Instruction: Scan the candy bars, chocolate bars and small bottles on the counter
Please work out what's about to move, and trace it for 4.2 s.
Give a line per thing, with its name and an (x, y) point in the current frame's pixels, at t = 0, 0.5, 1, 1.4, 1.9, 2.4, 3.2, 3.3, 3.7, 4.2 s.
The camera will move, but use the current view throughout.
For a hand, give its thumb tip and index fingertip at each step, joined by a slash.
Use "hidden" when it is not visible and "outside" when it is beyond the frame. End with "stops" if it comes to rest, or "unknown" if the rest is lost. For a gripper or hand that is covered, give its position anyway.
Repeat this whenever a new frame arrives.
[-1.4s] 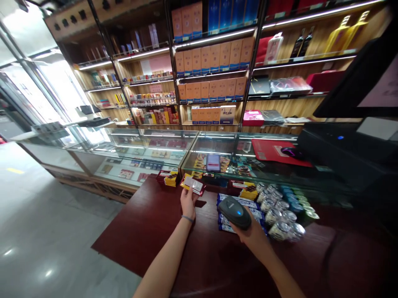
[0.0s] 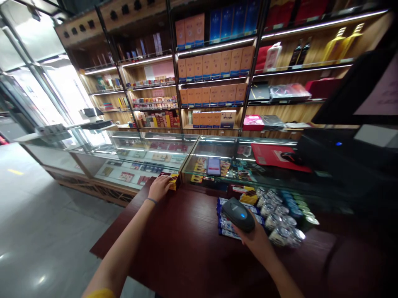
gray handheld barcode scanner: (239, 215) (279, 209) (312, 216) (307, 214) (295, 212) (246, 218) (239, 217) (240, 216) (236, 215) (234, 215)
red and yellow chocolate bar: (243, 190) (243, 190) (243, 190) (246, 190) (222, 192) (193, 191) (193, 187) (190, 185) (171, 175) (169, 175)
left hand: (171, 183)/(173, 178) (203, 183)/(204, 177) (242, 194)/(246, 188) (246, 199)/(253, 195) (217, 194)/(218, 189) (194, 192)/(190, 191) (193, 190)/(191, 191) (189, 188)/(187, 189) (169, 180)/(172, 176) (169, 183)/(173, 178)
right hand: (234, 223)/(236, 210) (270, 218)/(271, 217) (298, 220)/(303, 230) (293, 219)/(298, 230) (281, 217)/(287, 229) (241, 226)/(242, 220) (236, 227)/(236, 218) (235, 225)/(236, 219) (231, 223)/(232, 218) (230, 222)/(230, 217)

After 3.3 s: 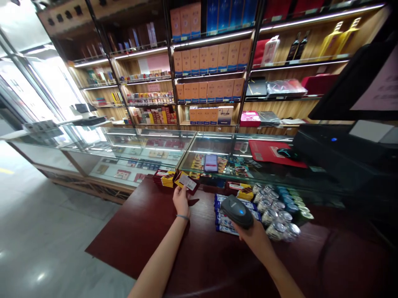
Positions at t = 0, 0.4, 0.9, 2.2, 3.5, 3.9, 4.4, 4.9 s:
gray handheld barcode scanner: (237, 212) (233, 212) (231, 211) (295, 208) (231, 217) (232, 216) (234, 211) (229, 213)
red and yellow chocolate bar: (187, 182) (167, 173) (166, 172) (165, 172) (165, 172) (165, 172) (165, 172) hidden
red and yellow chocolate bar: (239, 186) (239, 186) (239, 186) (244, 186) (194, 188) (193, 188) (179, 177) (164, 173)
left hand: (186, 185)/(184, 186) (166, 178)/(169, 174) (166, 180)/(170, 176) (246, 197)/(250, 191) (194, 189)/(192, 186) (194, 190)/(191, 187) (179, 181)/(177, 179) (162, 180)/(167, 176)
right hand: (232, 221)/(233, 215) (228, 219)/(229, 215) (227, 219)/(227, 214) (286, 216)/(287, 217) (231, 228)/(229, 212) (232, 227)/(230, 212) (231, 220)/(231, 207) (226, 220)/(227, 207)

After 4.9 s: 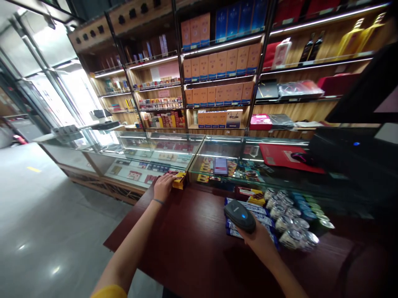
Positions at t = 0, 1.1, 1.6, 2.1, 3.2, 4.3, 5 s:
gray handheld barcode scanner: (240, 216) (265, 212) (311, 213) (309, 215) (242, 220) (243, 215) (243, 215)
red and yellow chocolate bar: (251, 191) (251, 191) (251, 191) (255, 193) (199, 187) (180, 174) (176, 173)
left hand: (173, 181)/(177, 178) (208, 185)/(211, 178) (253, 200)/(260, 193) (255, 198)/(259, 198) (199, 189)/(198, 190) (177, 179)/(177, 175) (176, 181)/(180, 176)
right hand: (237, 223)/(238, 211) (262, 222)/(262, 210) (299, 220)/(303, 224) (297, 220)/(299, 223) (243, 231)/(241, 215) (239, 224)/(239, 217) (239, 223)/(239, 214)

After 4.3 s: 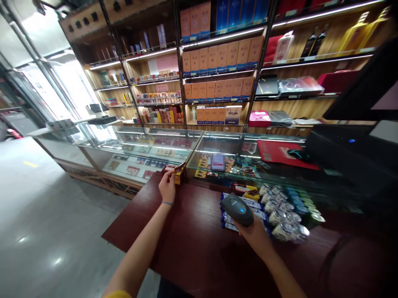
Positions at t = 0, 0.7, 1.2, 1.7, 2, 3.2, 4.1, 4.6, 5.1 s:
gray handheld barcode scanner: (238, 209) (238, 210) (245, 207) (276, 208) (299, 208) (279, 207) (240, 216) (241, 211) (239, 210)
red and yellow chocolate bar: (246, 188) (246, 188) (246, 188) (246, 188) (246, 188) (208, 181) (200, 183) (182, 172) (174, 168)
left hand: (174, 174)/(174, 171) (173, 176)/(178, 171) (179, 177)/(181, 169) (228, 191)/(233, 185) (247, 194)/(254, 190) (207, 184)/(205, 182) (201, 186)/(198, 184) (182, 176)/(179, 177) (170, 174)/(175, 172)
right hand: (233, 218)/(234, 212) (234, 217)/(234, 209) (241, 215)/(242, 203) unknown

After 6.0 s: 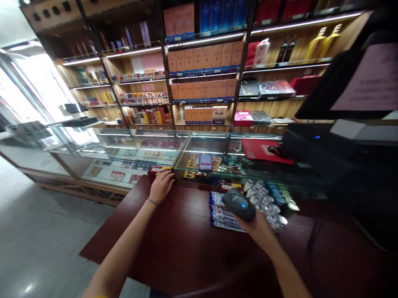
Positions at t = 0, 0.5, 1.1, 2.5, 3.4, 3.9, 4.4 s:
gray handheld barcode scanner: (239, 204) (275, 202) (283, 204) (225, 212) (226, 208) (227, 207) (241, 204)
red and yellow chocolate bar: (231, 186) (231, 186) (236, 186) (190, 184) (160, 171) stops
left hand: (174, 181)/(176, 175) (230, 189)/(231, 185) (237, 191)/(235, 192) (189, 188)/(187, 187) (158, 174)/(162, 169) (162, 176)/(166, 170) (177, 179)/(178, 172)
right hand: (234, 215)/(234, 208) (268, 211)/(269, 208) (276, 212)/(277, 212) (225, 221)/(224, 207) (223, 216)/(224, 205) (223, 215)/(225, 203) (237, 212)/(237, 203)

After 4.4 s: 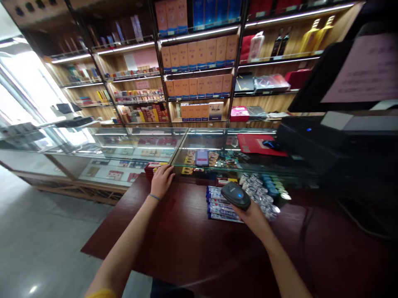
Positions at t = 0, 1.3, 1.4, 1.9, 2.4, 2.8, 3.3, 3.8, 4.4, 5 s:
gray handheld barcode scanner: (236, 195) (242, 211) (231, 213) (220, 213) (225, 210) (225, 209) (226, 208) (253, 212) (273, 223) (234, 215)
blue and white candy bar: (224, 218) (197, 191) (195, 191) (196, 193) (168, 185) (154, 188) (154, 185) stops
blue and white candy bar: hidden (222, 190) (222, 190) (222, 190) (222, 190) (222, 190) (222, 190) (222, 190) (227, 192) (195, 193)
left hand: (174, 174)/(175, 167) (197, 191)/(195, 191) (195, 191)/(193, 192) (195, 191)/(192, 192) (166, 188)/(169, 185) (153, 190)/(157, 188) (156, 190)/(159, 185) (190, 192)/(194, 186) (230, 202)/(233, 200) (196, 192)/(197, 190)
right hand: (232, 203)/(233, 195) (239, 222)/(240, 208) (231, 223)/(231, 209) (221, 224)/(220, 208) (223, 220)/(224, 207) (223, 219)/(224, 208) (223, 217)/(225, 206) (246, 219)/(250, 209) (267, 230)/(269, 225) (232, 225)/(234, 212)

